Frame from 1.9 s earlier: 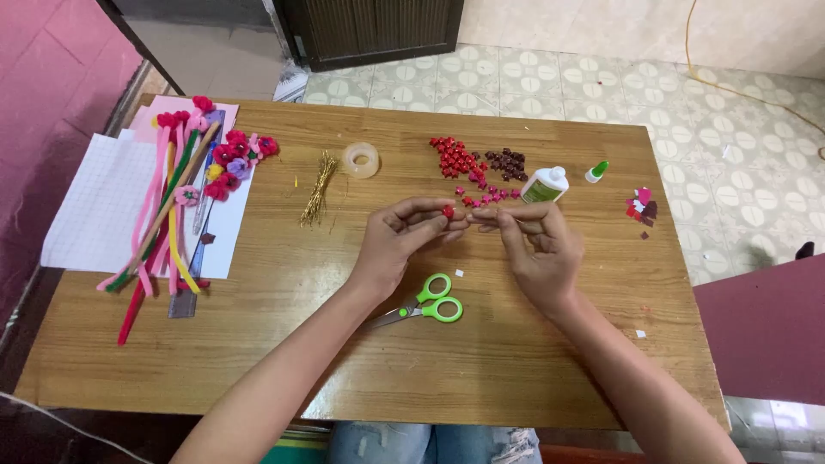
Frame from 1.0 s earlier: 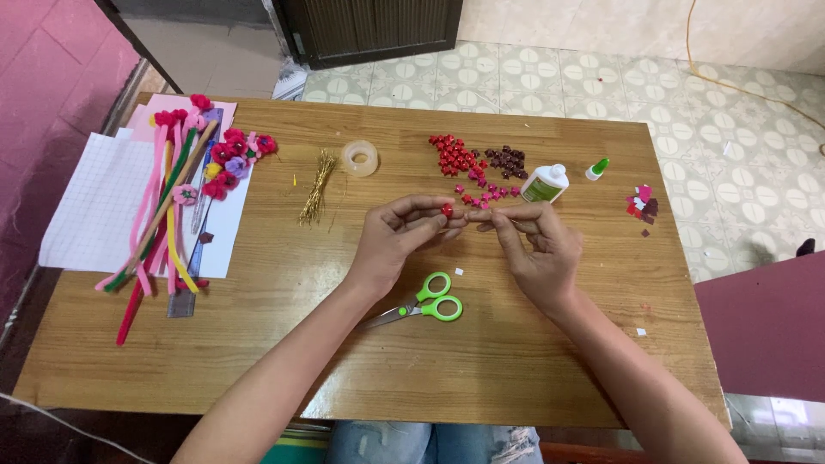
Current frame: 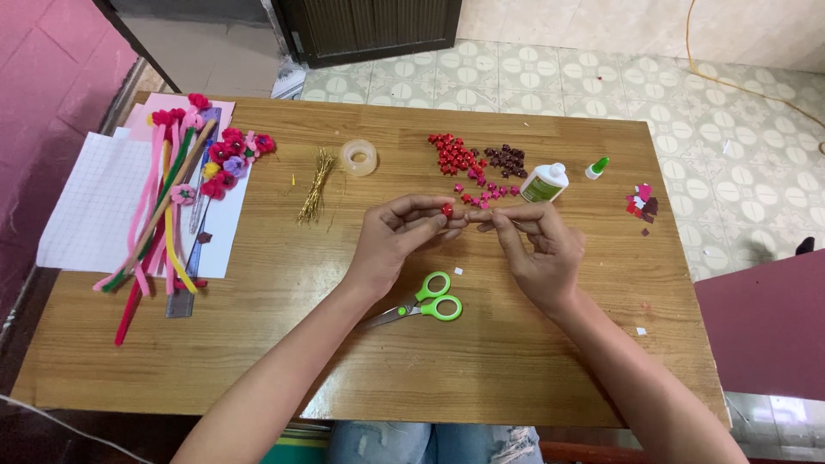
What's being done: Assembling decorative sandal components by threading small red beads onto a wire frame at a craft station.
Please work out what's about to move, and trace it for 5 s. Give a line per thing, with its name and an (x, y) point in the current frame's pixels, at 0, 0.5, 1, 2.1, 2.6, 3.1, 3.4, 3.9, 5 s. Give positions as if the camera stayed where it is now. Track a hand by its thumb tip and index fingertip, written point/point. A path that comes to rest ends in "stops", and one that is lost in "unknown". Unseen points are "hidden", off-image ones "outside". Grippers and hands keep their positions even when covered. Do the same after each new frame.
red star bead: (446, 210) (448, 210) (447, 210) (458, 223) stops
left hand: (447, 221)/(452, 201) (447, 222)/(454, 201) (448, 223)/(452, 202) (457, 232)/(462, 211) (452, 223)/(464, 206) (459, 232)/(470, 218) (461, 229)/(472, 216) stops
right hand: (489, 213)/(491, 205) (494, 217)/(497, 206) (495, 218)/(497, 207) (481, 226)/(482, 219) (474, 230)/(476, 225) (473, 229)/(471, 229) (476, 230)/(472, 229) (472, 231)/(472, 231) (471, 225)/(475, 222)

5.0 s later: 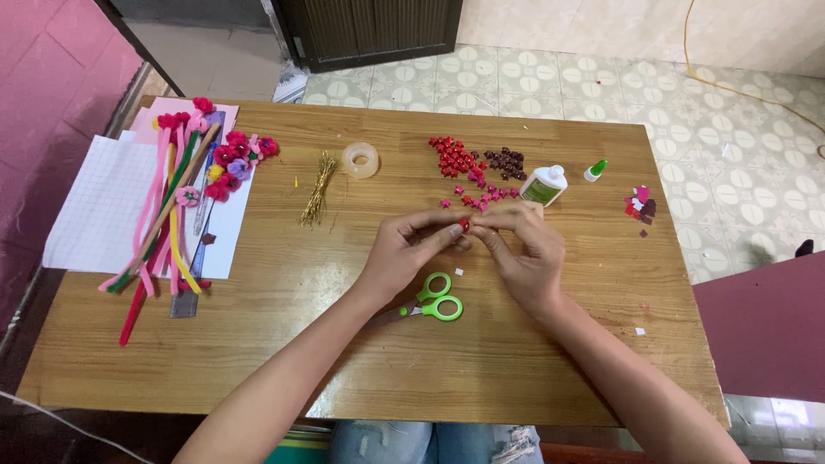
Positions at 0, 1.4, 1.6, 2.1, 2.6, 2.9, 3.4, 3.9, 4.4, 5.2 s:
red star bead: (464, 224) (452, 219) (449, 218) (405, 184) (433, 200) (451, 210) (443, 193) (436, 177) (406, 183) (401, 195)
clear tape roll: (360, 160) (360, 160) (360, 160) (360, 160) (360, 160) (360, 160) (362, 162) (392, 175) (389, 181) (389, 182)
left hand: (462, 229)/(469, 211) (461, 228)/(461, 219) (458, 225)/(456, 222) (416, 190)/(414, 184) (441, 209)/(443, 207) (442, 213)/(446, 213) (380, 182)/(343, 133) (402, 196)/(380, 135) (401, 201)/(376, 139) (348, 182)/(352, 155)
right hand: (472, 225)/(476, 221) (458, 232)/(453, 234) (457, 234)/(453, 238) (458, 226)/(450, 231) (468, 216)/(468, 191) (458, 218)/(453, 203) (456, 168)/(455, 162) (437, 180)/(441, 176) (410, 186)/(414, 183) (445, 188)/(431, 181)

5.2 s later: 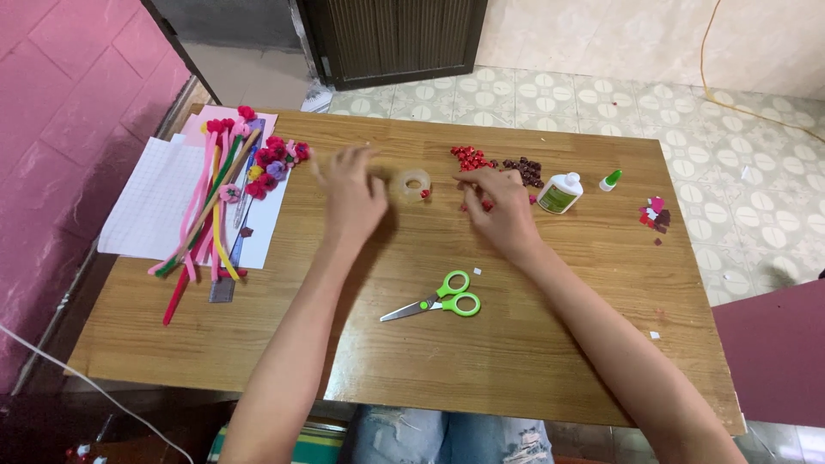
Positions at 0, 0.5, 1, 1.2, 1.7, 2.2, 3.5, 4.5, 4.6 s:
red star bead: hidden hidden hidden hidden hidden hidden (492, 189) (479, 224) (479, 225)
thin gold wire: hidden hidden hidden hidden (437, 211) (464, 208) (532, 195) (490, 225) (490, 225)
left hand: (376, 182)/(380, 157) (367, 201)/(359, 194) (376, 193)/(365, 188) (368, 165)/(369, 167) (432, 195)/(440, 195) (463, 213)/(467, 215) (494, 198)/(494, 185) (472, 232)/(478, 219) (473, 232)/(478, 218)
right hand: (466, 187)/(453, 180) (494, 194)/(474, 186) (479, 203)/(458, 192) (478, 203)/(457, 190) (455, 221)/(445, 219) (467, 207)/(464, 205) (539, 195)/(544, 189) (492, 228)/(487, 221) (493, 228)/(489, 221)

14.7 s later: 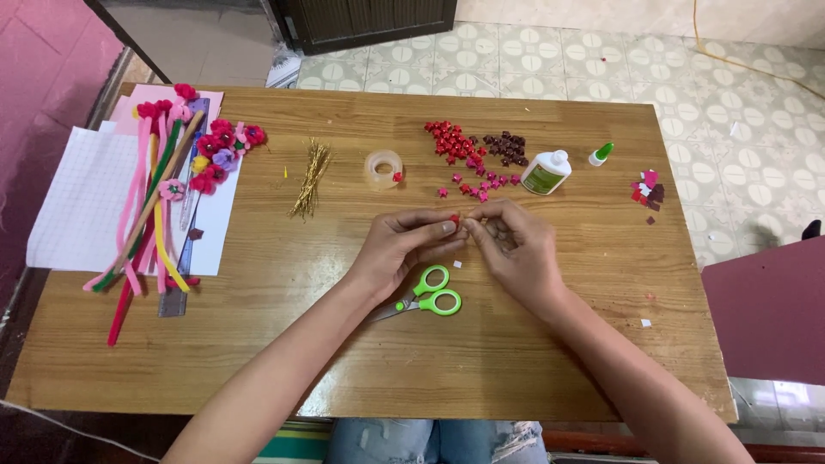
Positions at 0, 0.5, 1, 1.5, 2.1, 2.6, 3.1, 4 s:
red star bead: (455, 219) (456, 220) (452, 216) (455, 219) (431, 197) (441, 206) stops
thin gold wire: (464, 220) (465, 223) (462, 221) (466, 225) (476, 204) (568, 156) (609, 141) hidden
left hand: (455, 230)/(455, 215) (457, 231)/(457, 215) (453, 225)/(452, 209) (459, 232)/(456, 213) (433, 205)/(431, 189) (434, 214)/(443, 200) (436, 219)/(441, 207) (437, 221)/(445, 208)
right hand: (467, 218)/(468, 216) (469, 221)/(468, 221) (464, 221)/(463, 215) (470, 222)/(468, 225) (490, 199)/(488, 201) (574, 151)/(581, 145) (637, 120)/(619, 127) (623, 133)/(595, 144)

